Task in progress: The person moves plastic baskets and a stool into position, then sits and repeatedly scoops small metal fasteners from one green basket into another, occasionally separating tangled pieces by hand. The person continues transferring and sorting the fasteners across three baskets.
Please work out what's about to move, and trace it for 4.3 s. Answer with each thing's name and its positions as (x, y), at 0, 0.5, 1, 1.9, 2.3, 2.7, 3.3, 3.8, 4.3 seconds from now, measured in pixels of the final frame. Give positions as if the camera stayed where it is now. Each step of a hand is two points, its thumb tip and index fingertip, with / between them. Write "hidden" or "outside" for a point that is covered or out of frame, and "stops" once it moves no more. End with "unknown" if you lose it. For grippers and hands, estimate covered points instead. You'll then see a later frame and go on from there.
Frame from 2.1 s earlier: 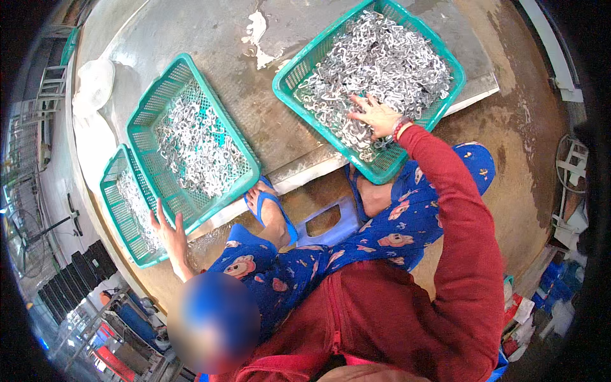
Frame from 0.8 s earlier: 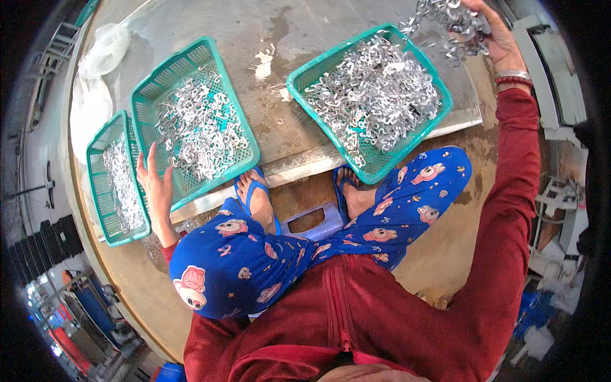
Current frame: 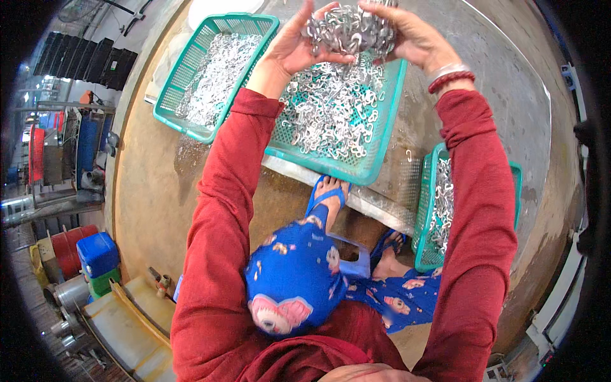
bunch of metal hooks: (349, 32) (344, 32) (322, 34) (301, 36) (302, 58) hidden hidden hidden hidden
few small metal hooks: hidden hidden hidden (389, 145) (399, 159) (400, 164) (385, 171) (398, 122) hidden
left hand: (311, 3)/(350, 10) (320, 18)/(341, 25) (303, 11)/(325, 13) (302, 36)/(304, 28) (306, 47)/(302, 39) (293, 97)/(305, 86) (302, 120)/(302, 118) (289, 101)/(296, 96) (331, 107)/(331, 73)
right hand: (369, 8)/(362, 10) (359, 11)/(352, 10) (350, 9)/(350, 12) (388, 154)/(393, 150) (398, 164)/(412, 155) (399, 166)/(402, 158) (382, 175)/(388, 166) (389, 130)/(398, 117) (386, 133)/(386, 116)

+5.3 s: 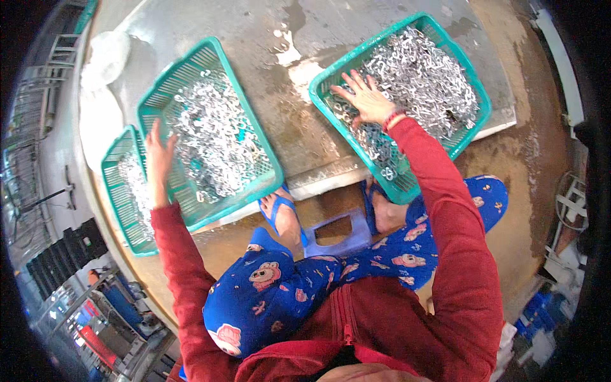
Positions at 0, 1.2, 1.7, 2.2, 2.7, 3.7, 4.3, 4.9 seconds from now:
bunch of metal hooks: hidden (386, 116) (482, 59) hidden (150, 88) (169, 102) hidden hidden
small clump of metal hooks: hidden hidden hidden (170, 103) (147, 114) (153, 152) (154, 148) hidden
left hand: (171, 138)/(154, 124) (204, 261)/(178, 252) (188, 139)/(181, 130) (176, 106)/(171, 109) (144, 113)/(149, 114) (149, 152)/(153, 138) (142, 144)/(151, 128) (196, 141)/(187, 127)
right hand: (360, 130)/(337, 91) (393, 130)/(391, 105) (500, 56)/(483, 40) unknown

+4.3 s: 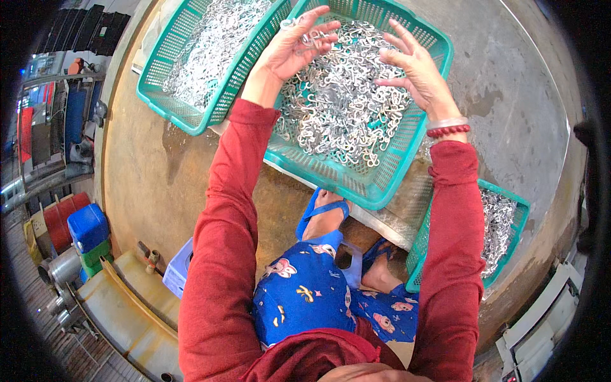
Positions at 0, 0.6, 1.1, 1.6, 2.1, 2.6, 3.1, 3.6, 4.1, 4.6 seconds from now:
handful of metal hooks: hidden hidden hidden (362, 101) (357, 66) (379, 95) hidden hidden hidden hidden
left hand: (313, 21)/(326, 18) (333, 75)/(341, 56) outside (333, 81)/(330, 56) (315, 59)/(314, 48) (294, 78)/(297, 46) (314, 137)/(306, 103) (300, 112)/(297, 112) (352, 62)/(351, 39) (317, 62)/(313, 39)
right hand: (383, 58)/(393, 29) (376, 80)/(374, 66) (372, 49)/(379, 14) (372, 103)/(379, 86) (404, 66)/(400, 43) (397, 75)/(384, 72) (341, 133)/(332, 116) (371, 141)/(364, 110) (389, 168)/(419, 158) (385, 180)/(391, 158)

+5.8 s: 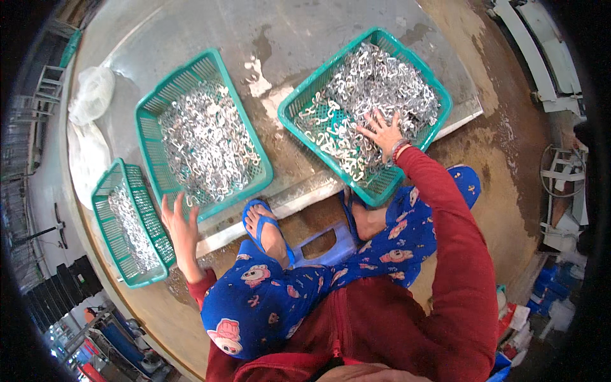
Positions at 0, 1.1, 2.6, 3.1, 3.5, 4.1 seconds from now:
bunch of metal hooks: hidden hidden hidden hidden (410, 35) (123, 83)
left hand: (194, 212)/(181, 194) (203, 300)/(186, 294) (110, 290)/(82, 282) (186, 183)/(162, 140) (255, 153)/(245, 109) (194, 148)/(172, 104)
right hand: (384, 163)/(357, 124) (352, 136)/(335, 131) (413, 87)/(411, 78) (452, 100)/(439, 97) outside (59, 40)/(74, 24)

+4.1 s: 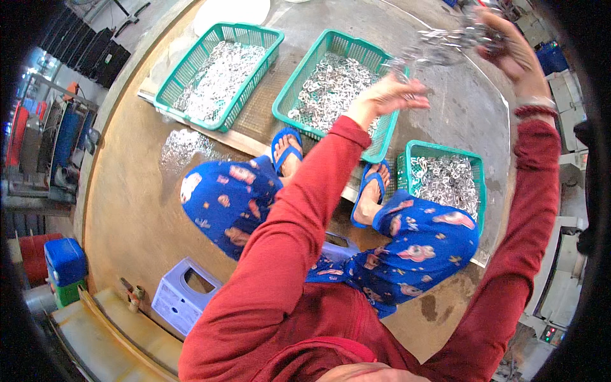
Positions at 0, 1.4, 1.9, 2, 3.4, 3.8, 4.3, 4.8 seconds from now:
bunch of metal hooks: (453, 43) (369, 87) hidden hidden hidden hidden hidden hidden
left hand: (418, 88)/(405, 60) (351, 84)/(354, 73) (335, 67)/(335, 64) (296, 45)/(296, 43) (379, 64)/(381, 57) (368, 55)/(361, 46) (368, 60)/(363, 58) (352, 65)/(349, 63)
right hand: (484, 19)/(473, 10) (381, 84)/(377, 80) (386, 88)/(382, 73) (388, 89)/(383, 75) (379, 67)/(378, 65) (389, 69)/(387, 64) (385, 57)/(380, 52) (384, 66)/(379, 65)

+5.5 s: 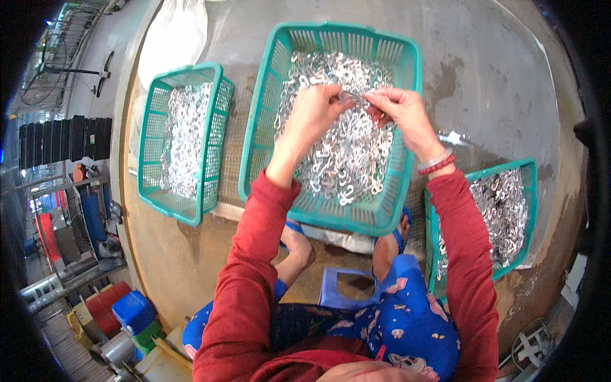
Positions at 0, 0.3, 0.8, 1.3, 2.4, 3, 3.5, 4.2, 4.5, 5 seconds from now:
interlocked metal hooks: (352, 97) (356, 95) (357, 106) (364, 116) (388, 115) (374, 119) (380, 124) (377, 129) (376, 139) (362, 151)
left hand: (343, 106)/(340, 102) (336, 106)/(331, 96) (346, 113)/(344, 107) (354, 129)/(352, 126) (387, 132)/(387, 124) (361, 119)/(365, 120) (364, 126)/(370, 131) (363, 139)/(364, 142) (369, 150)/(370, 142) (352, 154)/(352, 149)
right hand: (372, 97)/(366, 101) (380, 92)/(378, 88) (374, 98)/(371, 98) (376, 112)/(374, 105) (394, 116)/(390, 110) (387, 123)/(378, 109) (396, 116)/(387, 105) (403, 130)/(387, 116) (390, 135)/(380, 126) (382, 150)/(374, 146)

